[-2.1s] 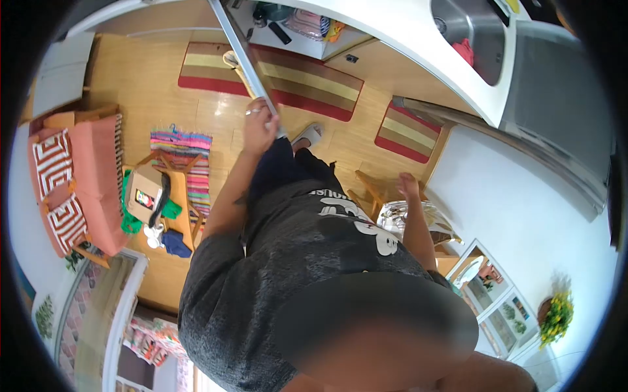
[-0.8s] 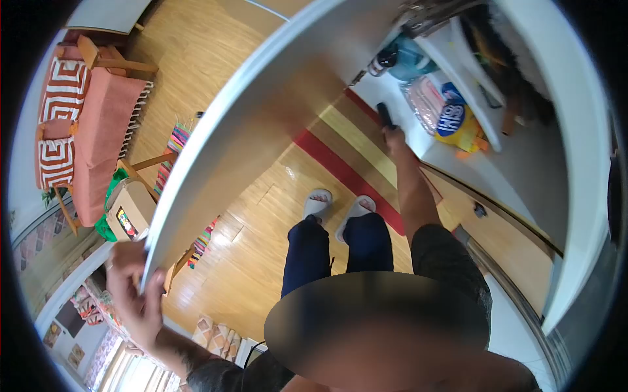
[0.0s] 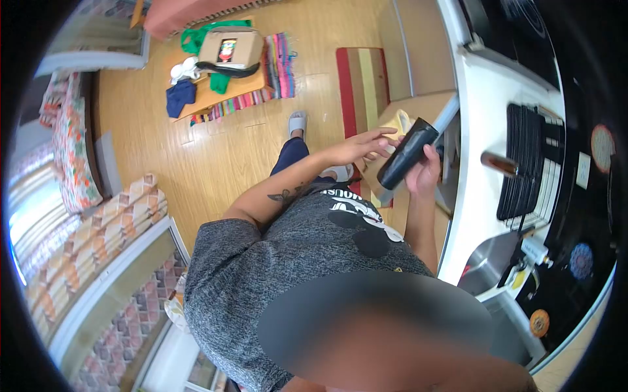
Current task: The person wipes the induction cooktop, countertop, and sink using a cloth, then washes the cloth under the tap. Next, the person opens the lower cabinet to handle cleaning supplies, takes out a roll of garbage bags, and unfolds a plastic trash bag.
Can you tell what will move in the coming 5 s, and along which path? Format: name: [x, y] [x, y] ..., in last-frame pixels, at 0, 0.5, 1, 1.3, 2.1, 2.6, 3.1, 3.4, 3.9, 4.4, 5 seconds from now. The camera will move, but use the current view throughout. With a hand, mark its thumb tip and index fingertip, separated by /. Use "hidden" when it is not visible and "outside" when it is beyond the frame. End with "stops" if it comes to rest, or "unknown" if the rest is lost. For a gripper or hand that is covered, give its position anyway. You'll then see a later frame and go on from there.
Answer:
wooden cabinet door: [422, 132] [364, 68] hidden hidden hidden hidden hidden hidden hidden hidden hidden
roll of black garbage bags: [407, 154] [273, 21] outside outside hidden hidden hidden hidden hidden hidden hidden
left hand: [387, 140]/[394, 134] [275, 27]/[279, 19] outside unknown
right hand: [427, 148]/[416, 131] [287, 5]/[273, 13] outside outside unknown

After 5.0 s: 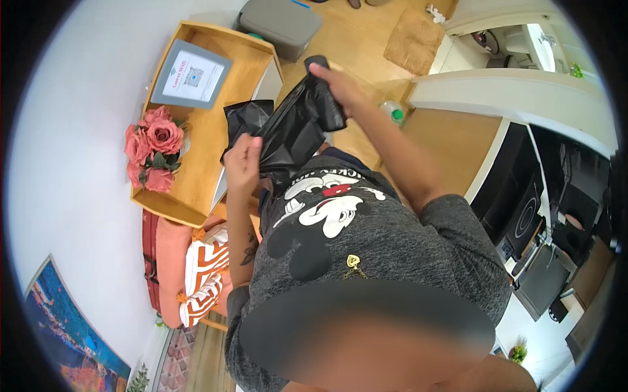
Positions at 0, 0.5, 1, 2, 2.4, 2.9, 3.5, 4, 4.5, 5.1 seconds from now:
roll of black garbage bags: [327, 93] [330, 95] [305, 119] [359, 96] [345, 26] outside [398, 178] [406, 250] [399, 245] [406, 292]
black plastic trash bag: [275, 132] [278, 130] [290, 145] [327, 159] [349, 116] [291, 189] [313, 179] [409, 245] [391, 187] [420, 244]
left hand: [257, 138]/[252, 153] [226, 125]/[227, 143] [271, 134]/[268, 145] [293, 125]/[286, 138] [341, 100]/[339, 113] [221, 172]/[221, 176] [382, 192]/[379, 172] [452, 262]/[460, 238] [410, 104]/[408, 104] [415, 225]/[427, 216]
right hand: [309, 70]/[301, 86] [311, 69]/[304, 77] [303, 69]/[301, 70] [337, 77]/[341, 78] [338, 17]/[345, 4] outside [421, 164]/[383, 144] [430, 250]/[423, 225] [419, 253]/[405, 229] [410, 294]/[416, 281]

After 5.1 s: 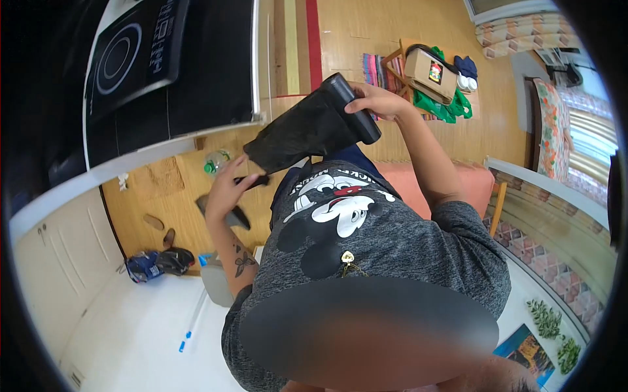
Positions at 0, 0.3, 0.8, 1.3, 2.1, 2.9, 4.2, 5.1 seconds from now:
roll of black garbage bags: [352, 108] [376, 72] [414, 1] outside outside outside outside outside
black plastic trash bag: [270, 152] [341, 85] [385, 1] outside outside outside outside outside
left hand: [255, 177]/[242, 155] [350, 59]/[343, 51] outside outside outside outside outside outside
right hand: [347, 112]/[331, 92] [367, 71]/[352, 60] outside outside unknown

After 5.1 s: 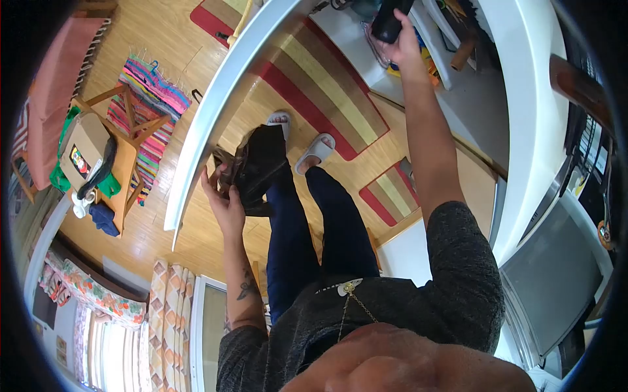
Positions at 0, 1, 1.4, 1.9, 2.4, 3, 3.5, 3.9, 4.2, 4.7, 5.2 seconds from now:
wooden cabinet door: [234, 98] [349, 99] [404, 74] stops
black plastic trash bag: [255, 167] [269, 205] [270, 222] hidden hidden hidden hidden hidden hidden hidden [38, 290]
left hand: [232, 188]/[205, 164] [307, 229]/[310, 202] [237, 209]/[234, 188] unknown
right hand: [393, 13]/[382, 11] [379, 151]/[368, 156] [438, 191]/[413, 183] unknown

